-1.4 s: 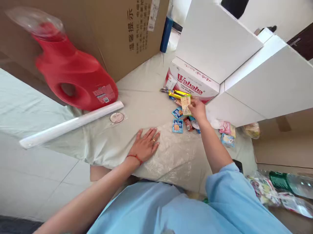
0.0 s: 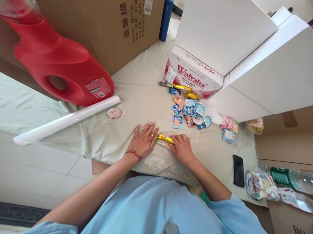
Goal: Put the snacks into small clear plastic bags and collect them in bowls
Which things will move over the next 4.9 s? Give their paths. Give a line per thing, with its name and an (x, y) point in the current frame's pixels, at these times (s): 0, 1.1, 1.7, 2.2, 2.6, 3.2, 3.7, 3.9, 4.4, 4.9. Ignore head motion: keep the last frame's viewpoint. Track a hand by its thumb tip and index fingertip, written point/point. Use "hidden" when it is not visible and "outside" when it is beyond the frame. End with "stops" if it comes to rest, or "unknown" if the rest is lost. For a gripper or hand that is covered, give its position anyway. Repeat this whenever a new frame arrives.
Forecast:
green-edged cracker packet: (164, 143) (168, 141) (168, 141) (172, 144) (172, 143) (166, 141) (166, 142) (169, 144) (171, 144) (174, 144)
yellow snack bar: (165, 138) (170, 145) (170, 145) (175, 144) (174, 145) (169, 141) (169, 141) (169, 143) (170, 141) (174, 139)
clear plastic wrap sheet: (167, 153) (169, 145) (168, 135) (172, 135) (173, 136) (169, 141) (169, 141) (168, 142) (170, 141) (177, 143)
left hand: (156, 137)/(159, 128) (139, 158)/(140, 159) (140, 123)/(141, 117) (169, 147)/(174, 141) (169, 144)/(173, 142) (157, 136)/(154, 129) (155, 134)/(154, 135) (161, 136)/(161, 137) (170, 148)/(174, 143) (167, 152)/(176, 143)
right hand: (171, 144)/(171, 136) (186, 171)/(182, 169) (188, 144)/(186, 145) (188, 128)/(188, 123) (180, 126)/(180, 126) (172, 152)/(169, 154) (171, 154)/(168, 153) (175, 148)/(171, 144) (174, 151)/(168, 150) (190, 150)/(189, 148)

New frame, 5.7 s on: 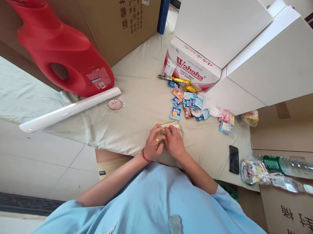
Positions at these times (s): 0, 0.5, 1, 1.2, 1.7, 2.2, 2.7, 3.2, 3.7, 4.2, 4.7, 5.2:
green-edged cracker packet: (167, 129) (170, 127) (187, 139) (214, 133) (217, 121) (222, 123) stops
clear plastic wrap sheet: (170, 127) (169, 126) (183, 138) (210, 132) (213, 121) hidden hidden hidden hidden hidden hidden hidden
clear plastic wrap sheet: hidden hidden hidden hidden hidden hidden (197, 114) (185, 135) (188, 140) (187, 141) (185, 140) (185, 138)
left hand: (162, 141)/(166, 140) (155, 135)/(157, 135) (185, 137)/(179, 133) (182, 139)/(176, 136) (169, 142)/(165, 138) (168, 143)/(166, 140) (169, 145)/(168, 144) (178, 136)/(176, 139) (189, 140)/(183, 143) (189, 144)/(180, 145) (183, 137)/(179, 142) (180, 134)/(174, 137)
right hand: (165, 136)/(164, 128) (164, 131)/(163, 127) (194, 141)/(191, 137) (217, 131)/(216, 127) (219, 120)/(217, 118) (209, 109)/(206, 106) (200, 117)/(199, 114) (189, 144)/(184, 143) (193, 142)/(191, 145) (191, 145)/(191, 146) (189, 142)/(189, 143) (196, 144)/(195, 145)

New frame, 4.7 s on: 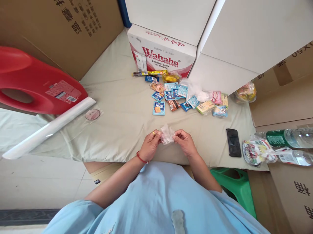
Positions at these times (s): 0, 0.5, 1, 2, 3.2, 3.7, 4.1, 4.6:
clear plastic wrap sheet: (167, 135) (167, 133) (167, 133) (164, 134) (175, 140) (171, 143) (171, 137) (166, 135)
left hand: (162, 132)/(162, 138) (158, 130)/(156, 134) (162, 134)/(161, 137) (135, 120)/(130, 123) (165, 136)/(168, 137) (163, 142)/(160, 135) (157, 138)/(154, 132) (146, 124)/(142, 123)
right hand: (171, 136)/(174, 137) (180, 136)/(181, 137) (169, 134)/(167, 135) (183, 131)/(185, 132) (187, 138)/(187, 140) (188, 131)/(189, 134) (189, 127)/(191, 129) (186, 128)/(187, 129)

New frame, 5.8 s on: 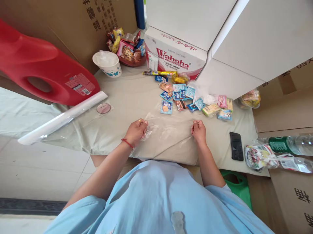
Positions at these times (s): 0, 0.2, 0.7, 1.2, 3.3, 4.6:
white paper bowl with blue pattern: (108, 64) (108, 64) (108, 64) (108, 64) (265, 81) (234, 69)
left hand: (150, 122)/(146, 125) (139, 120)/(136, 121) (156, 125)/(158, 118) (155, 126)/(158, 117) (154, 125)/(157, 117) (153, 124)/(156, 117)
right hand: (193, 120)/(194, 123) (193, 121)/(193, 122) (198, 123)/(199, 120) (125, 75)/(121, 74) (243, 95)/(251, 94) (241, 78)/(243, 81)

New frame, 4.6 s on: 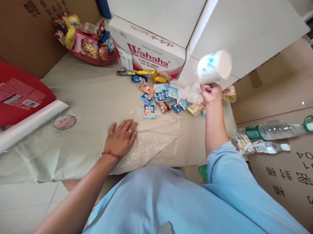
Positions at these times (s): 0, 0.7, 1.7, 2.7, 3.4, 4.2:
white paper bowl with blue pattern: (214, 67) (229, 84) (248, 100) hidden hidden hidden
pink translucent bowl: (93, 53) (93, 53) (93, 53) (93, 53) (92, 86) (135, 81)
heap of assorted snack packets: (85, 39) (85, 39) (85, 39) (85, 39) (85, 74) (135, 84)
right hand: (221, 76)/(223, 79) (215, 92)/(220, 93) (260, 102)/(262, 102) (139, 90)/(143, 92) (110, 99)/(113, 98) (156, 85)/(159, 91)

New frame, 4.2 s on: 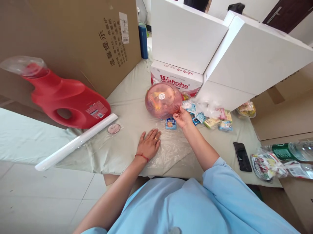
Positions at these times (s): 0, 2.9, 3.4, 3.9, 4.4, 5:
green-edged cracker packet: (212, 123) (212, 123) (212, 123) (212, 123) (212, 123) (236, 121)
pink translucent bowl: (163, 101) (217, 149) stops
wrapped yellow-green cracker packet: (228, 116) (229, 117) (237, 136) (223, 139) (212, 141) (212, 141)
right hand: (179, 103)/(181, 107) (225, 114)/(228, 114) (238, 139)/(234, 137) unknown

